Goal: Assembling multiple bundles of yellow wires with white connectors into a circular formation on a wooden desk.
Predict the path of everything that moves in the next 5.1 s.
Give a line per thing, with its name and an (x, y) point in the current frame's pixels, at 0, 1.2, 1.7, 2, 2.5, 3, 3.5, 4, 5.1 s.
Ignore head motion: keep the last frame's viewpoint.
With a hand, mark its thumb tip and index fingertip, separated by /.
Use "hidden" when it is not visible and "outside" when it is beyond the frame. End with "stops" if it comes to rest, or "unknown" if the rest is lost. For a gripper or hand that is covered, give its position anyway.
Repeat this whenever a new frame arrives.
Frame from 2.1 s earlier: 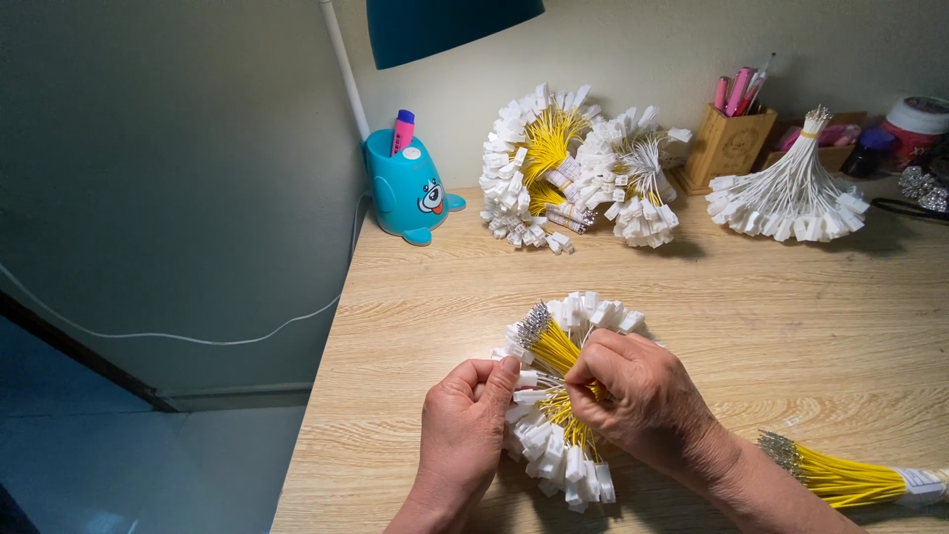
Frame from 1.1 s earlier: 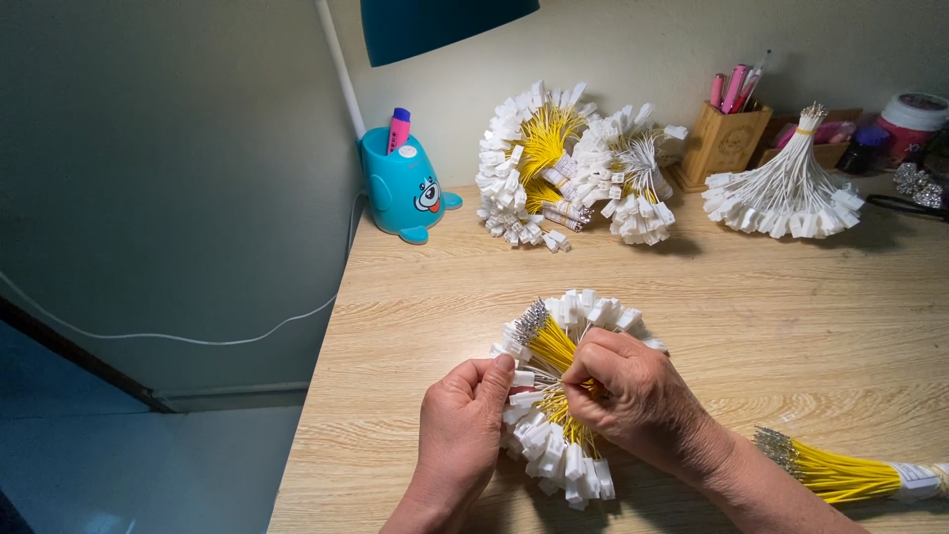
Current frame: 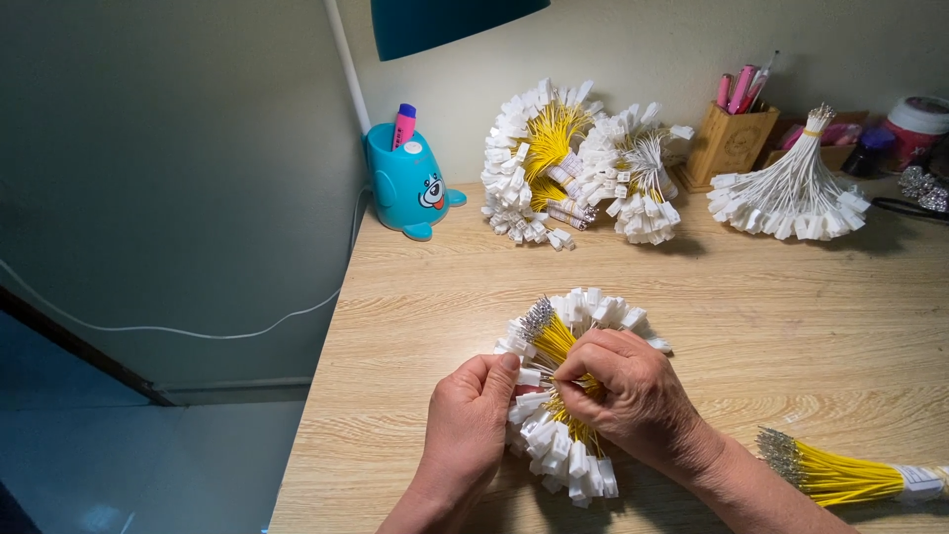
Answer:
left hand: (515, 356)/(527, 379) (526, 371)/(537, 384) (526, 368)/(540, 381) (528, 370)/(541, 382) (530, 371)/(542, 378) (536, 382)/(547, 390) (554, 452)/(551, 429) (560, 452)/(555, 433) (526, 432)/(531, 410)
right hand: (562, 380)/(567, 384) (553, 383)/(562, 387) (557, 385)/(563, 389) (555, 382)/(563, 388) (556, 380)/(561, 384) (551, 381)/(561, 388) (545, 394)/(550, 373) (558, 384)/(547, 370) (600, 427)/(587, 449)

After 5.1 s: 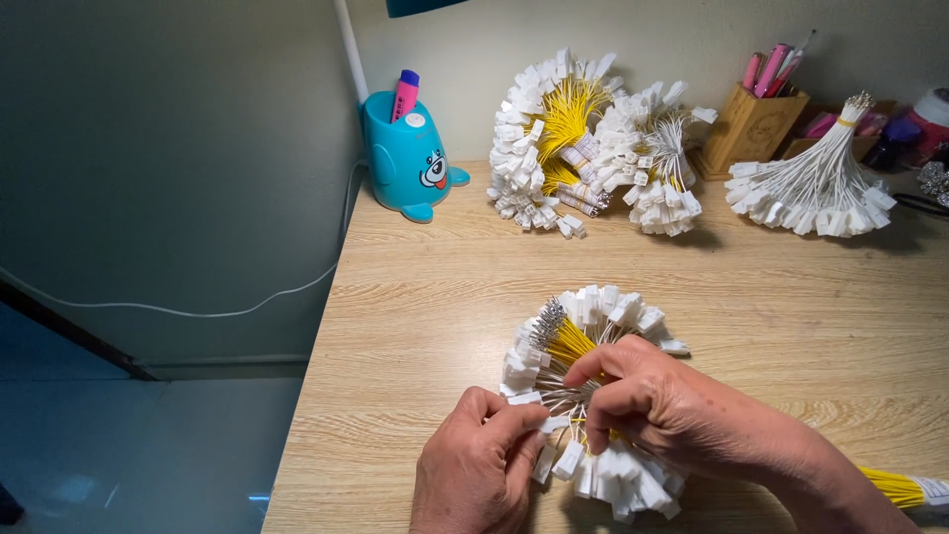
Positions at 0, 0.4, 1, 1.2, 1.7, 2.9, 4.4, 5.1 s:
fanned bundle of yellow and white wires with white connectors: (590, 398) (590, 395) (587, 397) (585, 396) (598, 401) (614, 408) (613, 407) (601, 402)
left hand: (538, 437)/(542, 414) (531, 422)/(534, 401) (531, 418)/(535, 400) (529, 418)/(532, 399) (530, 411)/(537, 407) (500, 437)/(532, 412) (559, 446)/(559, 447) (524, 433)/(532, 423)
right hand: (617, 435)/(604, 459) (605, 408)/(597, 442) (565, 450)/(529, 404) (584, 449)/(565, 433) (591, 417)/(609, 444) (605, 478)/(577, 474) (632, 448)/(631, 484) (588, 386)/(587, 383)

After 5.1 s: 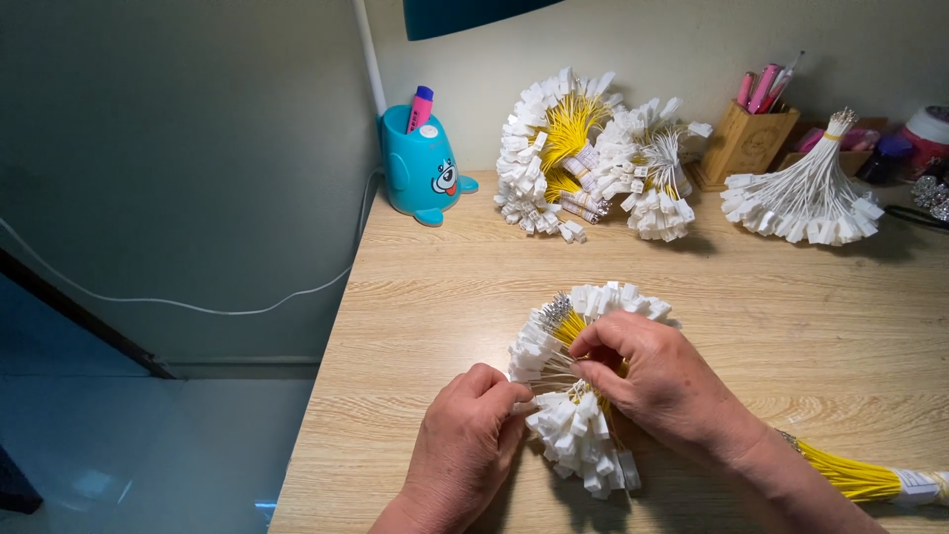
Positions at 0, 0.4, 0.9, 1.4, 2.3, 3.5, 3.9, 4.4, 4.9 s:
fanned bundle of yellow and white wires with white connectors: (592, 384) (597, 383) (612, 379) (608, 384) (609, 377) stops
left hand: (520, 412)/(527, 402) (523, 392)/(505, 397) (525, 356)/(505, 360) (521, 389)/(515, 369) (551, 349)/(553, 333) (550, 349)/(556, 339) (541, 349)/(548, 322) (540, 345)/(539, 318) (526, 365)/(524, 334)
right hand: (580, 370)/(579, 367) (576, 396)/(543, 383) (571, 470)/(589, 478) (588, 388)/(569, 391) (593, 363)/(606, 368) (603, 352)/(588, 353) (592, 358)/(592, 365) (596, 355)/(596, 368) (592, 364)/(588, 367)

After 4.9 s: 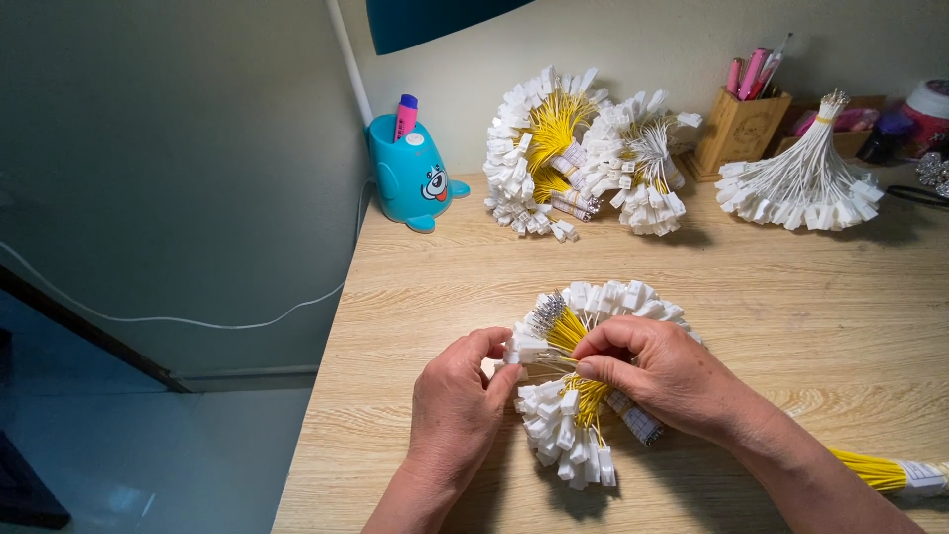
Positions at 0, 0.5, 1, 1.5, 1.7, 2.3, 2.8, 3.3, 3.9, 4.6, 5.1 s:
left hand: (515, 370)/(512, 339) (529, 372)/(524, 356) (532, 362)/(536, 351) (532, 360)/(539, 346) (532, 361)/(539, 346) (534, 363)/(539, 346) (534, 364)/(540, 348) (535, 364)/(542, 348) stops
right hand: (582, 366)/(578, 370) (587, 359)/(587, 370) (588, 355)/(591, 370) (579, 354)/(584, 360) (577, 357)/(582, 369) (580, 350)/(587, 357) (587, 344)/(595, 364) (586, 342)/(592, 359) (580, 345)/(588, 360) (578, 347)/(588, 363) (575, 353)/(584, 364)

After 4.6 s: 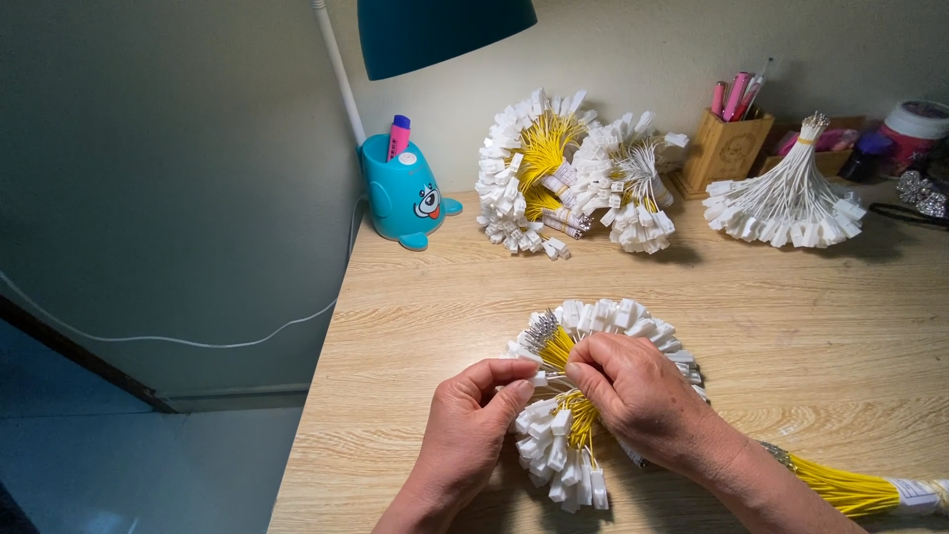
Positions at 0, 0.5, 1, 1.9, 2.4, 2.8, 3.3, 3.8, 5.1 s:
left hand: (530, 387)/(537, 370) (533, 389)/(540, 372) (530, 387)/(539, 371) (536, 393)/(540, 374) (541, 395)/(549, 382) (548, 416)/(550, 397) (542, 444)/(553, 426) (517, 379)/(523, 358) (532, 382)/(538, 374)
right hand: (571, 366)/(581, 382) (568, 372)/(577, 383) (566, 374)/(576, 385) (568, 379)/(578, 388) (561, 381)/(572, 389) (564, 377)/(571, 391) (559, 388)/(558, 368) (561, 399)/(559, 365) (562, 377)/(573, 384)

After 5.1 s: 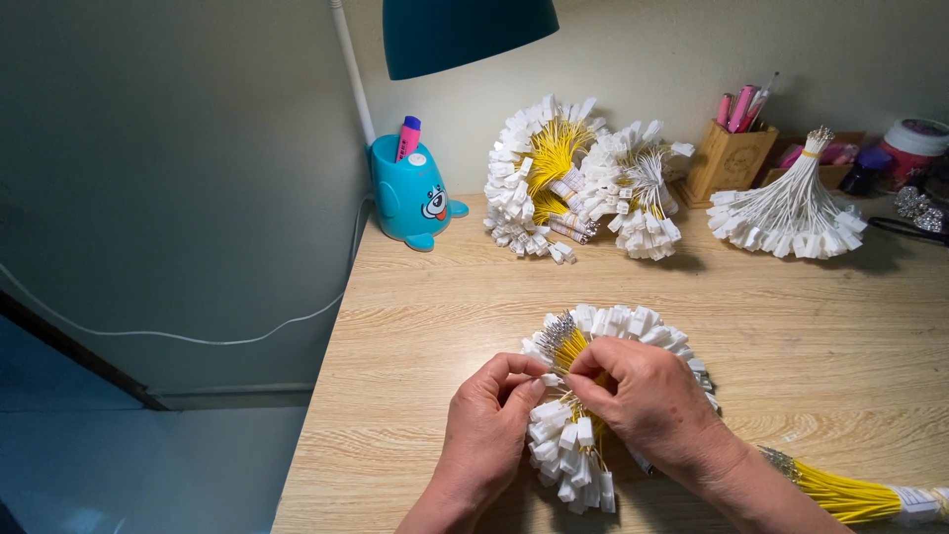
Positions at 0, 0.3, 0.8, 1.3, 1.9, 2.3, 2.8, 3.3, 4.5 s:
left hand: (542, 383)/(548, 376) (546, 377)/(545, 373) (543, 382)/(543, 362) (542, 384)/(546, 367) (546, 384)/(551, 369) (544, 384)/(548, 368) (549, 386)/(552, 371) (551, 390)/(556, 377) (525, 379)/(514, 350)
right hand: (572, 380)/(583, 386) (577, 380)/(571, 387) (593, 375)/(597, 385) (595, 376)/(600, 384) (584, 370)/(593, 384) (578, 385)/(585, 386) (582, 383)/(587, 390) (576, 383)/(584, 389) (566, 411)/(571, 375)

